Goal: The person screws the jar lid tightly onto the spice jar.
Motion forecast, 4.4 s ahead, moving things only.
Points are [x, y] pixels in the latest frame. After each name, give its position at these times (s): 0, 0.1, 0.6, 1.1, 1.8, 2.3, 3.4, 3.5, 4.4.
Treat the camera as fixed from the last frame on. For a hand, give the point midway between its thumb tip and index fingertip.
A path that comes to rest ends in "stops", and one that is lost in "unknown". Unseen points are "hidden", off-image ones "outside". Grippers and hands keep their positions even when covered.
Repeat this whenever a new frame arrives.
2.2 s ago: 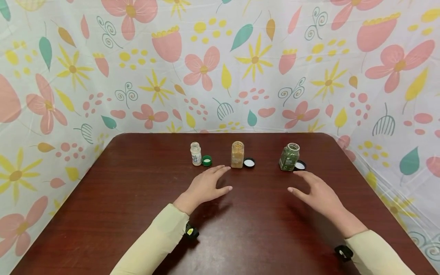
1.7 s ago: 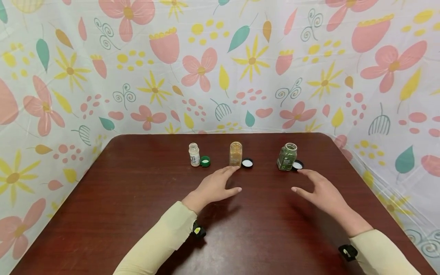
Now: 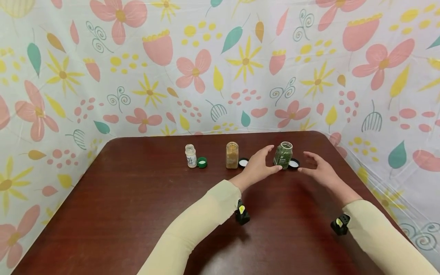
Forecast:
right hand: [308, 160] [308, 159] [306, 158] [304, 159] [301, 161] stops

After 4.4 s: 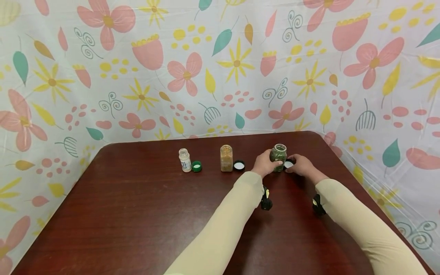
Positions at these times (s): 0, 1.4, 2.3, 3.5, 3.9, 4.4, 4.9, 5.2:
glass jar of green herbs: [278, 157] [275, 161] [270, 166] [266, 171] [265, 172] [263, 173] [260, 175] [258, 176]
black screw lid with white liner: [289, 163] [291, 163] [290, 165] [286, 165] [285, 165] [285, 163] [281, 164] [278, 165]
left hand: [285, 156] [281, 159] [275, 164] [272, 169] [271, 170] [269, 172] [266, 174] unknown
right hand: [295, 164] [296, 163] [295, 165] [292, 167] [291, 166] [291, 165] [287, 166] [285, 166]

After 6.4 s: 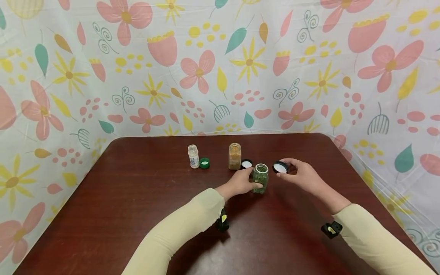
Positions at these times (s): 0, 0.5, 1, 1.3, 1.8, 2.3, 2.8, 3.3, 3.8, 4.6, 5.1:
glass jar of green herbs: [260, 179] [257, 179] [252, 180] [250, 180] [246, 180] [244, 179] [239, 179] [236, 179] [233, 179] stops
black screw lid with white liner: [280, 167] [279, 168] [273, 169] [272, 170] [269, 170] [268, 171] [265, 170] [259, 170] [253, 171] [245, 170] [244, 170]
left hand: [266, 177] [262, 177] [259, 179] [257, 179] [252, 178] [250, 178] [246, 177] [241, 177] [239, 177] stops
right hand: [286, 169] [284, 170] [279, 171] [277, 172] [274, 173] [273, 173] [270, 173] [264, 172] [259, 172] [251, 172] [250, 172]

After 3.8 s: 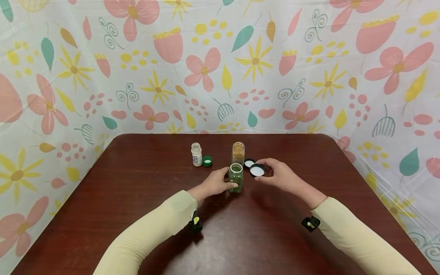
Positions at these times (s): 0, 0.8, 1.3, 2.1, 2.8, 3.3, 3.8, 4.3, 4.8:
black screw lid with white liner: [257, 170] [249, 170] [247, 169] [244, 165] [236, 163] [232, 164] stops
right hand: [263, 172] [255, 172] [254, 172] [249, 168] [240, 165] [236, 166] [235, 168] [235, 169] [238, 165]

